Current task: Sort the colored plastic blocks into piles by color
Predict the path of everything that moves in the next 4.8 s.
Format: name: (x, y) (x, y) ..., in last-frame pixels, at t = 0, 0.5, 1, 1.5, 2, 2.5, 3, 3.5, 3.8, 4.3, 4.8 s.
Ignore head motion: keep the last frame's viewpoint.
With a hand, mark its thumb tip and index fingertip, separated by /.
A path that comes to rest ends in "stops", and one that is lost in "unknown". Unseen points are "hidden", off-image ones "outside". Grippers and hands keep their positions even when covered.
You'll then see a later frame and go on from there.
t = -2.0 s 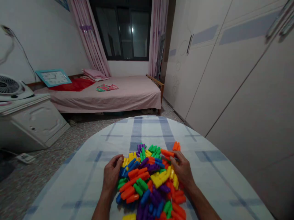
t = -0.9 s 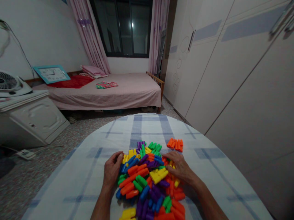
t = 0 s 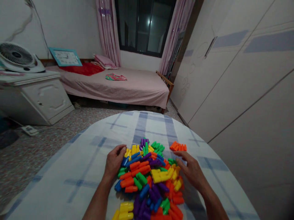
orange plastic block: hidden hidden hidden (167, 165) (177, 148) (182, 150) (179, 150) stops
orange plastic block: hidden (154, 155) (154, 155) (154, 155) (154, 155) (154, 155) (154, 156) (153, 156) (153, 156) (154, 159) (167, 149)
right hand: (178, 159)/(173, 154) (174, 159)/(170, 156) (168, 166)/(164, 160) (168, 169)/(163, 161) (182, 151)/(183, 144) (188, 150)/(189, 147) (186, 152)/(188, 147) (155, 155)/(153, 152) (156, 160)/(152, 152) (155, 166)/(152, 159) (170, 153)/(168, 146)

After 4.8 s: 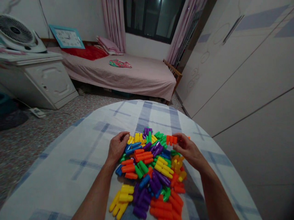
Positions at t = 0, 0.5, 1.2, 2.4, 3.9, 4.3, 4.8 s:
orange plastic block: (171, 140) (175, 135) stops
green plastic block: (175, 153) (175, 153) (175, 153) (153, 122) stops
right hand: (175, 144)/(173, 137) (175, 136)/(173, 134) (173, 141)/(171, 137) (152, 127)/(150, 123) (161, 127)/(159, 124) (164, 145)/(158, 139) (163, 147)/(159, 141)

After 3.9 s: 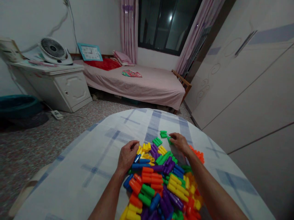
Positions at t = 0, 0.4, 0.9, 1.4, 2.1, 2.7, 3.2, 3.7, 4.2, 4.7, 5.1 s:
long green plastic block: (163, 159) (163, 159) (164, 159) (170, 137) hidden hidden (166, 137) stops
green plastic block: (157, 142) (157, 142) (157, 142) (157, 142) (156, 141) (159, 140) (175, 135) (174, 133) stops
green plastic block: hidden hidden hidden (161, 158) (161, 158) (161, 158) (161, 158) (160, 157) (165, 138) (158, 134) (158, 134)
right hand: (171, 138)/(169, 135) (174, 159)/(167, 152) (173, 161)/(169, 153) (175, 137)/(175, 138) (159, 145)/(153, 139) (160, 141)/(159, 138) (176, 136)/(174, 135) (165, 159)/(160, 155) (165, 136)/(165, 135) (219, 175)/(220, 168) (215, 169)/(213, 163)

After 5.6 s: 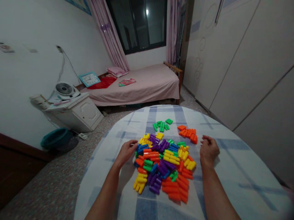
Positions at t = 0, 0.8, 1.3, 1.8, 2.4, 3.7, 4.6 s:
long blue plastic block: (143, 151) (142, 148) (131, 144) stops
blue plastic block: (144, 147) (144, 147) (144, 147) (139, 146) (125, 142) stops
left hand: (139, 145)/(139, 143) (143, 149)/(143, 145) (131, 145)/(131, 141) (141, 149)/(138, 142) (127, 144)/(125, 139) (140, 156)/(141, 152) (142, 147)/(141, 148)

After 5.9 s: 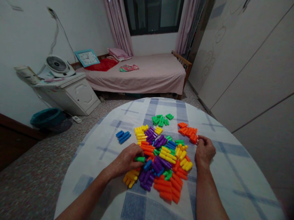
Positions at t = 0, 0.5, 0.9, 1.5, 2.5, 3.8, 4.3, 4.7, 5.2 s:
green plastic block: (140, 159) (155, 123) (161, 122) (161, 122) (161, 122) hidden hidden hidden hidden
green plastic block: hidden (169, 138) (169, 138) (169, 140) (155, 120) stops
yellow plastic block: (158, 131) (158, 131) (158, 131) (158, 131) (158, 131) (150, 121) (152, 128) stops
purple plastic block: hidden hidden hidden (151, 130) (153, 130) (146, 121) (139, 120) stops
left hand: (143, 163)/(144, 159) (158, 125)/(156, 126) (163, 132)/(163, 130) (168, 140)/(169, 137) (156, 130)/(157, 128) (151, 123)/(151, 118) (139, 126)/(140, 122) (141, 128)/(142, 124) (149, 127)/(150, 125)

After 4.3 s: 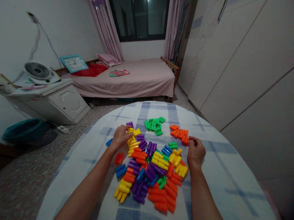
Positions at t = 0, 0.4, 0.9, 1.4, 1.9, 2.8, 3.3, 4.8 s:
purple plastic block: (130, 125) (130, 125) (130, 125) (130, 125) (135, 127) (160, 140) stops
left hand: (131, 133)/(131, 128) (132, 135)/(134, 130) (141, 133)/(142, 130) (143, 130)/(145, 129) (137, 130)/(136, 124) (129, 137)/(129, 134) (123, 157)/(125, 149) (131, 139)/(135, 137)
right hand: (192, 141)/(189, 138) (192, 141)/(189, 138) (192, 141)/(189, 138) (192, 141)/(189, 138) (192, 141)/(189, 137) (192, 141)/(189, 137) (191, 141)/(189, 137) (191, 133)/(190, 130)

